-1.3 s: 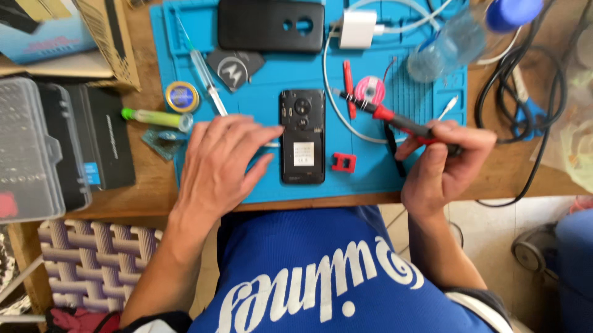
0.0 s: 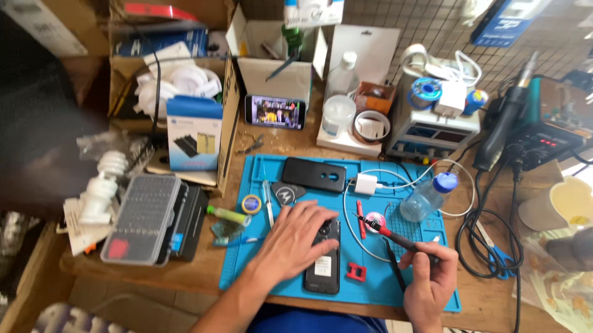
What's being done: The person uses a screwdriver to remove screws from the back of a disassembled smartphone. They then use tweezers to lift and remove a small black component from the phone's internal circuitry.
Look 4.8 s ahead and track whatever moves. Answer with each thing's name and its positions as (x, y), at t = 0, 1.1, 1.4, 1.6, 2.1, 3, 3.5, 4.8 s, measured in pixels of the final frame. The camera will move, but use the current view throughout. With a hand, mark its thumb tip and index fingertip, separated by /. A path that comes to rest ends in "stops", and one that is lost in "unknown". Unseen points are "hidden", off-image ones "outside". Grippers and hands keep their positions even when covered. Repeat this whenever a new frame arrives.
red and black screwdriver: (398, 240) (387, 243) (387, 246) (388, 246) (391, 247) (389, 245) (385, 243) (380, 237)
small black phone component: (321, 287) (321, 287) (321, 287) (321, 287) (321, 287) (321, 287) (321, 287) (306, 262)
left hand: (337, 242)/(335, 215) (336, 249)/(341, 219) (333, 253)/(338, 222) (331, 255)/(338, 226) (318, 301)/(322, 274) (316, 284)/(310, 275) (317, 282)/(313, 272) (295, 252)/(295, 242)
right hand: (423, 254)/(421, 247) (399, 252)/(407, 248) (397, 257)/(407, 254) (398, 250)/(411, 254) (399, 249)/(408, 252) (402, 248)/(416, 254) (396, 246)/(411, 250) (390, 234)/(398, 239)

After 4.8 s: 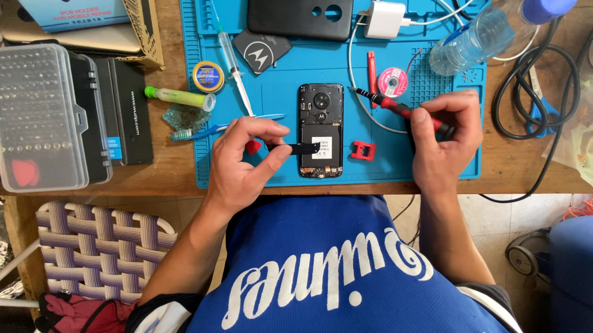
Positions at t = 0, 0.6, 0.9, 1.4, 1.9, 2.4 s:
red and black screwdriver: (403, 110) (380, 117) (384, 113) stops
small black phone component: (300, 148) (314, 147) (328, 148) (323, 147) stops
left hand: (285, 146)/(283, 134) (298, 146)/(293, 136) (309, 141)/(309, 134) (307, 137)/(308, 135) (313, 137)/(312, 135) (308, 135)/(307, 133)
right hand: (420, 105)/(428, 111) (376, 128)/(393, 126) (359, 149)/(388, 164) (406, 201)/(402, 185) (394, 207)/(394, 191) (371, 184)/(360, 178)

